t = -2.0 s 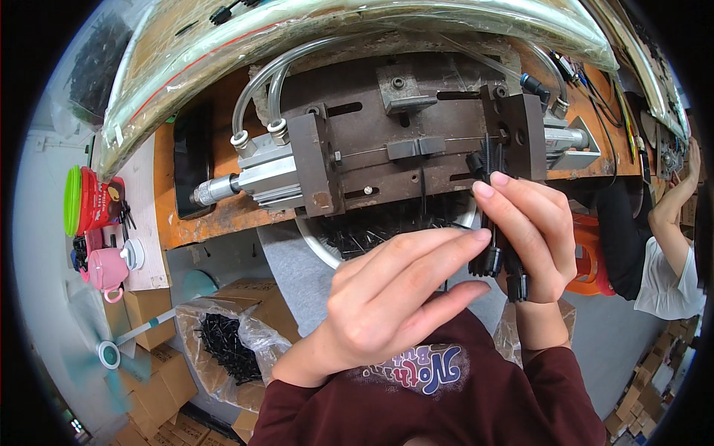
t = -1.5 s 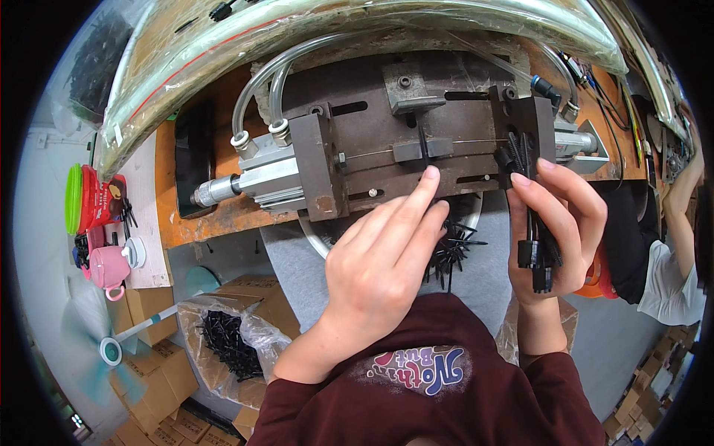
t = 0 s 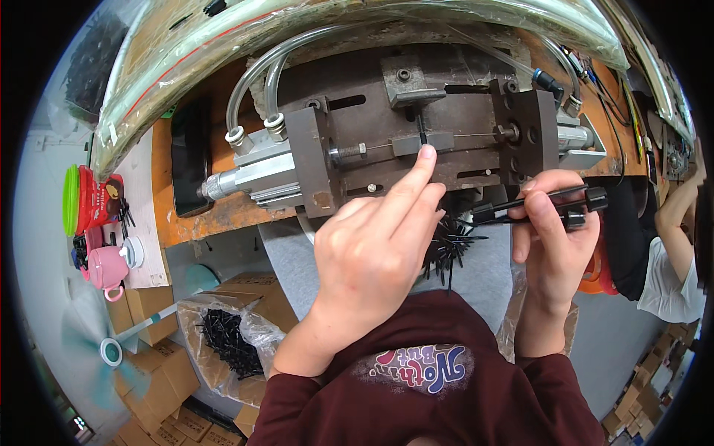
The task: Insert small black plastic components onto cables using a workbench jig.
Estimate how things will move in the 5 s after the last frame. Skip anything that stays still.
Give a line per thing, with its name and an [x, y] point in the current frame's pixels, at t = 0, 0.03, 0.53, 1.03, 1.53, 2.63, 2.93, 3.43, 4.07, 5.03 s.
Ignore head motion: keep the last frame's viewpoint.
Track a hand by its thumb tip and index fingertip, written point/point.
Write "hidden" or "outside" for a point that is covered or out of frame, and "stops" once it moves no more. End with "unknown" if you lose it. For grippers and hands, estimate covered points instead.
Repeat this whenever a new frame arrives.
bunch of black plastic stems: [541, 207] [542, 206] [547, 214] [562, 224] [495, 240] hidden hidden hidden hidden hidden
black plastic stem with cap: hidden hidden [464, 195] [422, 141] [430, 161] hidden hidden hidden hidden hidden
black plastic stem with cap: hidden hidden hidden hidden hidden [546, 253] [539, 243] [479, 183] [426, 130] hidden
left hand: [430, 224]/[434, 193] [433, 227]/[437, 193] [440, 274]/[451, 243] [436, 214]/[433, 188] [482, 313]/[481, 255] [416, 225]/[430, 206] [417, 215]/[428, 190] [423, 217]/[430, 191] [407, 294]/[412, 280] [407, 254]/[413, 205]
right hand: [528, 197]/[532, 187] [530, 193]/[531, 185] [537, 204]/[520, 169] [534, 227]/[547, 205] [482, 250]/[489, 220] [493, 317]/[545, 200] [483, 293]/[543, 210] [470, 234]/[480, 210] [447, 204]/[443, 192] [428, 230]/[419, 188]

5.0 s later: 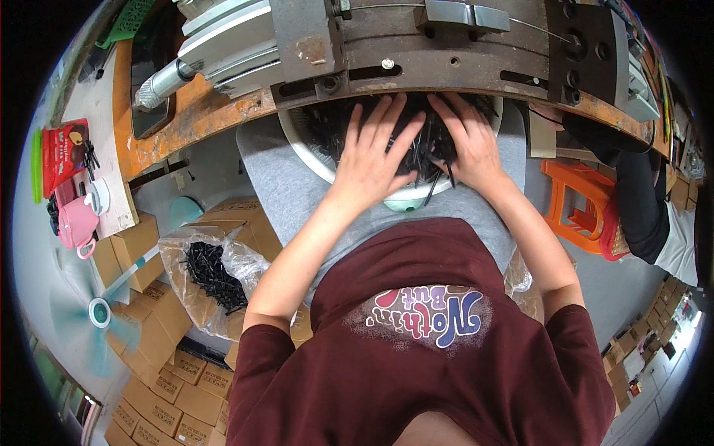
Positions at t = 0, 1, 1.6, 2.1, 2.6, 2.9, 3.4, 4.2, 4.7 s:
left hand: [410, 176]/[423, 117] [294, 126]/[276, 110] [375, 214]/[368, 172] unknown
right hand: [436, 150]/[431, 99] [461, 170]/[467, 132] [515, 367]/[561, 291] outside [453, 273]/[534, 348] [558, 195]/[636, 195] unknown

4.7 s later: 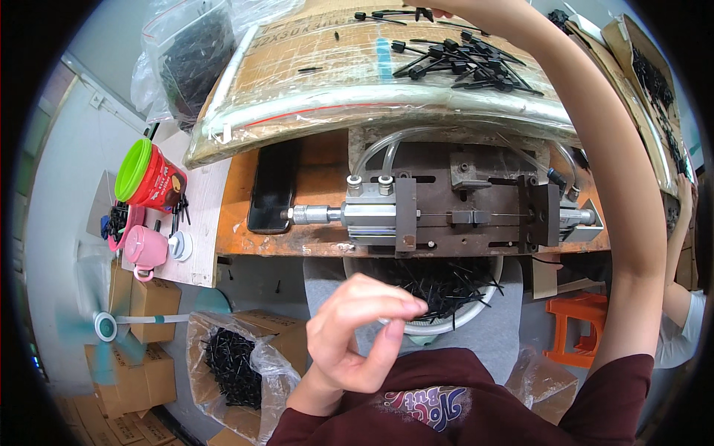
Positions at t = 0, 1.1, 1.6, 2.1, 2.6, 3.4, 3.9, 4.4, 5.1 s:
bunch of black plastic stems: [424, 13] [555, 248] [522, 264] [545, 261] [549, 256] [509, 275] [534, 267] [562, 268] [506, 270]
black plastic stem with cap: hidden [468, 213] [469, 230] hidden hidden hidden hidden hidden hidden
black plastic stem with cap: hidden hidden hidden hidden hidden hidden [496, 243] [467, 213] hidden
left hand: [401, 315]/[406, 301] [463, 271]/[470, 251] [492, 307]/[494, 275] [468, 283]/[478, 256] [467, 272]/[469, 251] [493, 305]/[502, 278] [476, 300]/[490, 279] [462, 271]/[466, 253] [482, 313]/[488, 279]
right hand: [418, 10]/outside [530, 258]/[539, 240] [506, 286]/[502, 255] [517, 272]/[522, 246] [533, 273]/[534, 255] [506, 292]/[510, 264] [533, 278]/[551, 260] [550, 272]/[582, 252] [497, 292]/[503, 276]

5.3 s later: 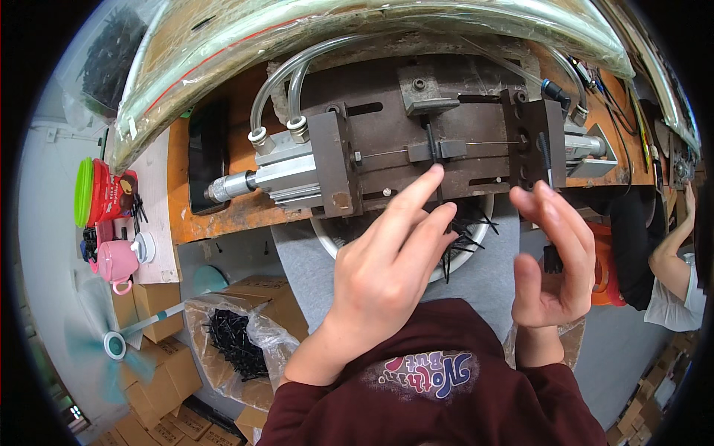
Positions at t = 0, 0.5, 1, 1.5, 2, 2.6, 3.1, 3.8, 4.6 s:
bunch of black plastic stems: hidden hidden hidden hidden outside outside outside outside [528, 103]
black plastic stem with cap: [435, 162] [438, 143] hidden hidden hidden hidden hidden hidden hidden
black plastic stem with cap: [550, 206] [532, 209] [440, 146] [441, 141] hidden hidden hidden hidden hidden
left hand: [444, 238]/[450, 209] [446, 219]/[444, 195] [428, 297]/[427, 278] [436, 303]/[437, 263] [431, 307]/[431, 278] [431, 312]/[429, 285] [447, 333]/[450, 276] [444, 332]/[452, 274] [453, 256]/[457, 195]
right hand: [511, 250]/[539, 207] [498, 255]/[536, 225] [457, 224]/[459, 205] [454, 221]/[462, 189] outside outside unknown

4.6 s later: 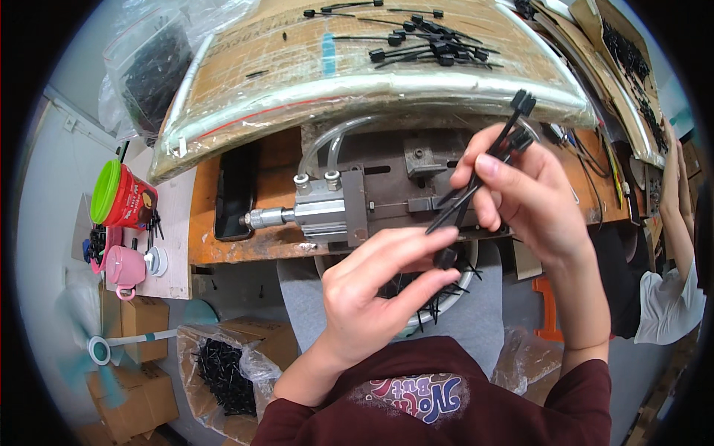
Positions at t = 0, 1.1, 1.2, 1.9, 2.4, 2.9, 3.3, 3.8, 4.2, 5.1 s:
bunch of black plastic stems: [485, 167] [516, 238] [516, 245] [527, 261] [532, 271] [487, 282] hidden hidden hidden hidden
black plastic stem with cap: [457, 229] [430, 216] [430, 216] hidden hidden hidden hidden hidden hidden hidden
black plastic stem with cap: hidden hidden hidden [439, 211] [429, 198] [430, 215] hidden hidden hidden hidden
black plastic stem with cap: hidden hidden hidden hidden hidden hidden [519, 268] [498, 250] [445, 217] [440, 219]
left hand: [439, 279]/[441, 231] [450, 270]/[451, 245] [460, 277]/[464, 251] [438, 271]/[443, 247] [433, 259]/[432, 239] [463, 321]/[473, 284] [430, 273]/[437, 250] [431, 260]/[433, 239] [420, 316]/[425, 297] [419, 329]/[429, 285]
right hand: [489, 158]/[467, 154] [513, 237]/[503, 217] [504, 242]/[494, 223] [516, 253]/[504, 231] [522, 259]/[520, 233] [474, 269]/[477, 243] [490, 253]/[493, 229] [465, 281]/[486, 255] [449, 265]/[450, 248] [454, 66]/[451, 39]

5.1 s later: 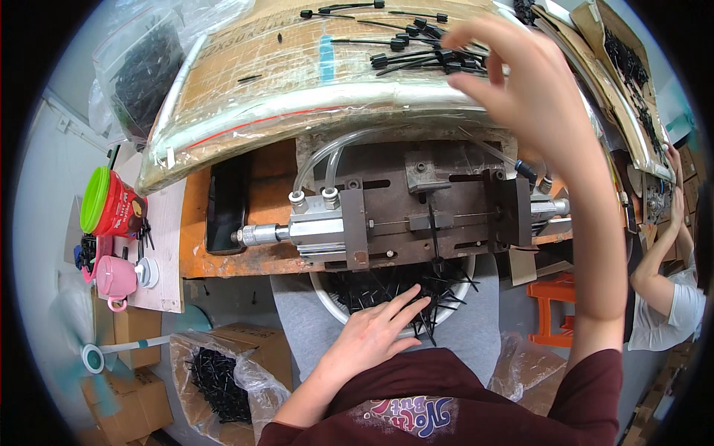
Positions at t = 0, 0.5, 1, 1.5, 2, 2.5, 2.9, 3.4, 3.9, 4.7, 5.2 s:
bunch of black plastic stems: [430, 56] [423, 48] [387, 49] [380, 22] [466, 27] [478, 259] [526, 240] [524, 264] [513, 272] [510, 279] [524, 272]
black plastic stem with cap: hidden hidden hidden hidden hidden [443, 295] [419, 233] [425, 217] [432, 247] hidden hidden
black plastic stem with cap: hidden hidden hidden hidden hidden hidden hidden [507, 274] [487, 292] [479, 301] [425, 232]
left hand: [415, 343]/[424, 300] [409, 346]/[418, 307] [411, 348]/[422, 310] [408, 350]/[417, 314] [419, 343]/[419, 301] [426, 331]/[422, 286] [427, 297]/[432, 271] [428, 279]/[430, 257] [457, 347]/[465, 315] [450, 352]/[454, 325] [427, 298]/[429, 273]
right hand: [454, 76]/[452, 46] [441, 67]/[429, 45] [409, 76]/[398, 51] [400, 50]/[403, 34] [501, 2]/[490, 6] [518, 222]/[493, 214] [574, 217]/[553, 199] [551, 246]/[541, 232] [519, 259]/[509, 254] [505, 274]/[498, 268] [520, 267]/[519, 255]

